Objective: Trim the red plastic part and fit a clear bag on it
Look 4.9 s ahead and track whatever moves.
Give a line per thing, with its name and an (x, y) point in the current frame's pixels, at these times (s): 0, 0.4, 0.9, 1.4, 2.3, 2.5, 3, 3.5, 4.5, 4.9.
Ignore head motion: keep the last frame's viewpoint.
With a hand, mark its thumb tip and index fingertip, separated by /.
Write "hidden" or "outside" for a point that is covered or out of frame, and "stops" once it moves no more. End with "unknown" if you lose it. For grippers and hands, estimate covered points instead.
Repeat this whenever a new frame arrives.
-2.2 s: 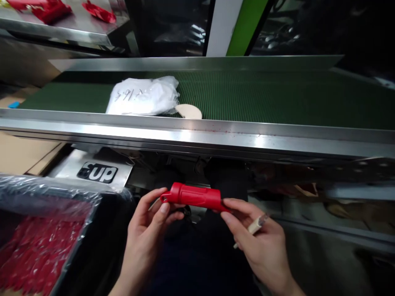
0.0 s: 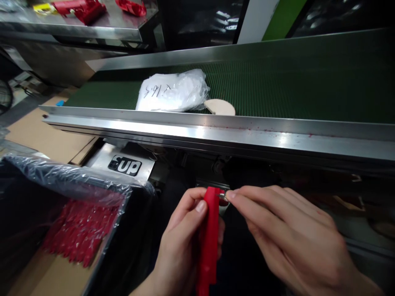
red plastic part: (209, 238) (203, 232) (198, 216) (195, 196) (217, 192) (209, 197) (207, 234) (211, 237) (213, 243) (217, 248)
slim cream craft knife: (227, 197) (238, 220) (231, 239) (261, 230) (276, 226) (269, 249) (238, 192) (257, 200) (238, 203) (237, 209)
left hand: (204, 201)/(216, 202) (201, 194)/(210, 191) (196, 180)/(205, 179) (187, 167)/(197, 163) (188, 184)/(192, 175) (192, 182)/(198, 175) (208, 204)/(217, 195) (215, 206)/(216, 195) (226, 226)/(232, 212) (228, 231)/(242, 227)
right hand: (255, 213)/(230, 199) (251, 234)/(219, 220) (239, 250)/(212, 241) (256, 246)/(242, 228) (257, 213)/(252, 197) (242, 238)/(236, 229) (256, 208)/(232, 192) (258, 212)/(232, 196) (266, 221)/(244, 207) (264, 225)/(243, 211)

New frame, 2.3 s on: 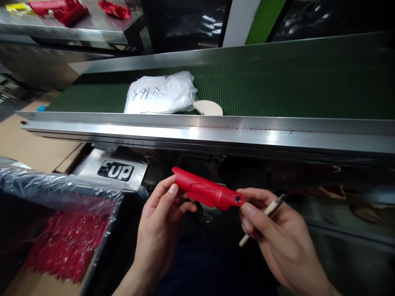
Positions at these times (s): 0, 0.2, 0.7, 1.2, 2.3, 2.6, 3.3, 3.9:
red plastic part: (207, 191) (199, 197) (197, 233) (202, 236) (203, 241) (206, 246) (213, 260) (202, 274)
slim cream craft knife: (262, 220) (256, 241) (227, 189) (244, 196) (227, 200) (226, 206) (241, 188) (246, 209)
left hand: (178, 185)/(183, 176) (182, 183)/(188, 176) (198, 203)/(206, 194) (204, 205)/(206, 194) (215, 223)/(221, 209) (217, 228)/(231, 222) (209, 241)/(240, 232) (202, 223)/(246, 252)
right hand: (246, 208)/(240, 193) (232, 234)/(225, 226) (243, 204)/(220, 189) (246, 207)/(220, 193) (253, 215)/(231, 204) (251, 220)/(230, 208) (261, 204)/(244, 191) (256, 224)/(227, 218)

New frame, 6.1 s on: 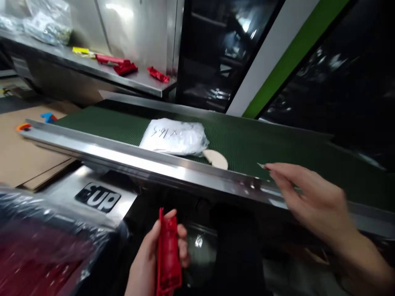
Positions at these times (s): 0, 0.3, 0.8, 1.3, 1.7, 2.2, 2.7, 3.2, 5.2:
red plastic part: (168, 253) (164, 242) (157, 222) (149, 202) (183, 144) (187, 143) (190, 142) (176, 163) (213, 172)
slim cream craft knife: (264, 167) hidden hidden hidden hidden hidden (259, 148) stops
small clear plastic bag: hidden hidden hidden hidden (195, 138) (205, 125) (208, 126) (275, 147) (251, 192)
right hand: (274, 183)/(264, 172) (230, 150)/(225, 147) (191, 142)/(195, 145) (195, 132)/(196, 133) (194, 140)/(196, 140) (210, 125)/(212, 128) (214, 119)/(216, 126) (275, 155)/(279, 152) (269, 134)/(266, 108)

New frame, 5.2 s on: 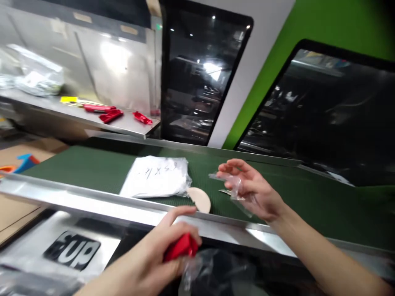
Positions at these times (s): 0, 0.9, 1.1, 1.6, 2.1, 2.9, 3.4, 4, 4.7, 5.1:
red plastic part: (181, 247) (138, 248) (139, 244) (145, 230) (140, 212) (135, 294) outside outside outside outside
small clear plastic bag: (213, 271) (158, 265) (160, 262) (163, 252) (160, 236) outside outside outside outside outside
small clear plastic bag: (236, 189) (162, 214) (164, 216) (173, 199) (173, 181) hidden hidden hidden hidden hidden
left hand: (197, 256)/(202, 247) (147, 257)/(169, 234) (148, 254)/(169, 230) (157, 237)/(169, 219) (149, 218)/(156, 214) outside/(161, 270) unknown
right hand: (234, 190)/(229, 167) (157, 213)/(169, 219) (160, 210)/(164, 216) (173, 197)/(180, 195) (174, 183)/(173, 183) (173, 196)/(173, 188) (172, 197)/(170, 193) outside outside outside

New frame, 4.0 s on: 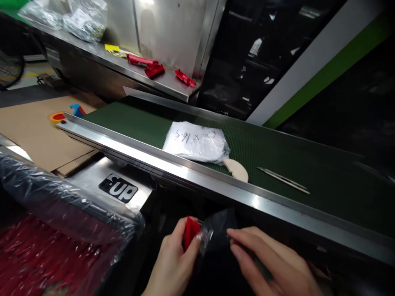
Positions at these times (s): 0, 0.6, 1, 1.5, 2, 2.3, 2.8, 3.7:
red plastic part: (191, 234) (225, 282) (226, 280) (231, 286) (232, 284) (230, 266) (226, 254) hidden
small clear plastic bag: (216, 230) (250, 256) (257, 258) (259, 265) (254, 267) (257, 266) (251, 266) (250, 267)
left hand: (201, 227)/(201, 224) (241, 260)/(230, 247) (241, 257)/(228, 243) (248, 262)/(234, 251) (243, 257)/(235, 250) (244, 270)/(236, 254) (235, 265)/(232, 246) (232, 255)/(231, 256)
right hand: (243, 253)/(231, 239) (244, 270)/(240, 270) (246, 276)/(245, 265) (260, 268)/(259, 273) (255, 273)/(251, 264) (252, 260)/(250, 263) (254, 275)/(248, 262) unknown

